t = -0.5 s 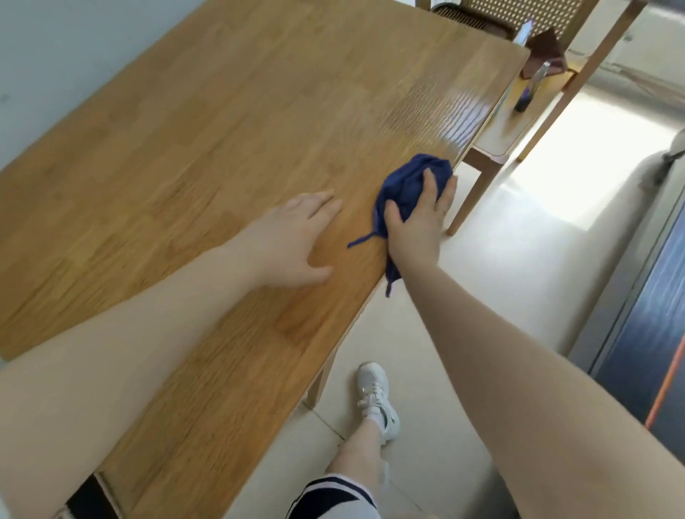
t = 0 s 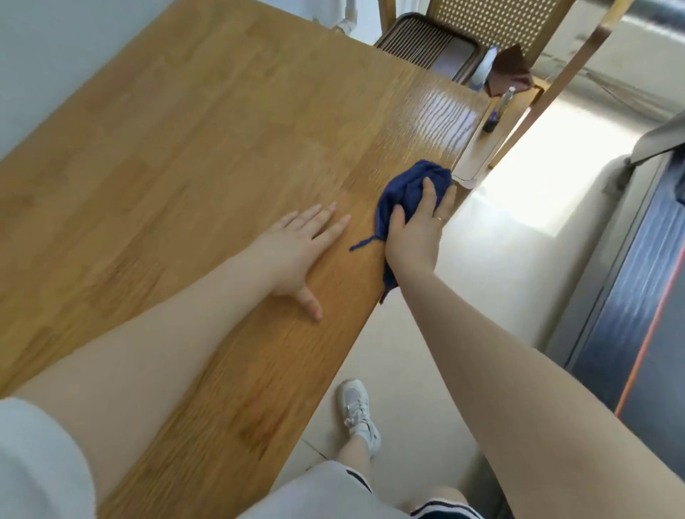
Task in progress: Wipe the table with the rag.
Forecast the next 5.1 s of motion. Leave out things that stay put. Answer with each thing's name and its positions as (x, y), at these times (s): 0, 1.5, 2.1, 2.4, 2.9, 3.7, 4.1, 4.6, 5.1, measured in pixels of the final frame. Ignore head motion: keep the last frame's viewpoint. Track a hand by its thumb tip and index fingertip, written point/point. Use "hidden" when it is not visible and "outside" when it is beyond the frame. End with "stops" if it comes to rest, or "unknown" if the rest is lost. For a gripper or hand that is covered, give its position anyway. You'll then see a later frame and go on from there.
blue rag: (410, 199) (448, 133) (449, 96) (400, 79) (348, 61) (336, 50) (306, 39) (237, 18) (211, 8)
left hand: (326, 319)/(347, 209) (430, 180)/(388, 106) (408, 114)/(366, 59) (383, 113)/(336, 55) (382, 116)/(323, 61) (381, 114)/(315, 59) (312, 49)/(272, 24) (270, 53)/(212, 16) (271, 52)/(206, 17)
right hand: (401, 205)/(427, 176) (445, 143)/(444, 117) (457, 102)/(438, 78) (408, 98)/(390, 64) (356, 75)/(337, 52) (340, 51)/(317, 42) (310, 36)/(290, 40) (241, 17)/(227, 12) (217, 4)/outside

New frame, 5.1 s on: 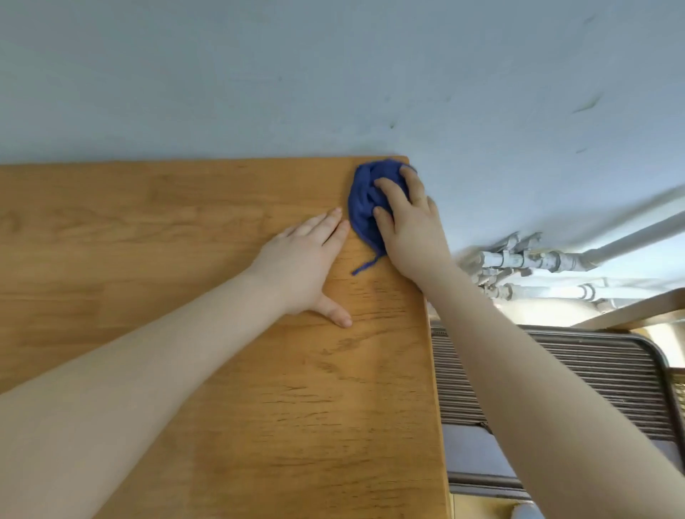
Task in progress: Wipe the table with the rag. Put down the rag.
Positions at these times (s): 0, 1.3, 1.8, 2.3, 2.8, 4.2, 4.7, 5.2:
blue rag: (375, 198) outside outside outside hidden outside outside outside
left hand: (353, 323)/(349, 210) outside outside outside unknown
right hand: (379, 205)/(380, 177) outside outside outside unknown

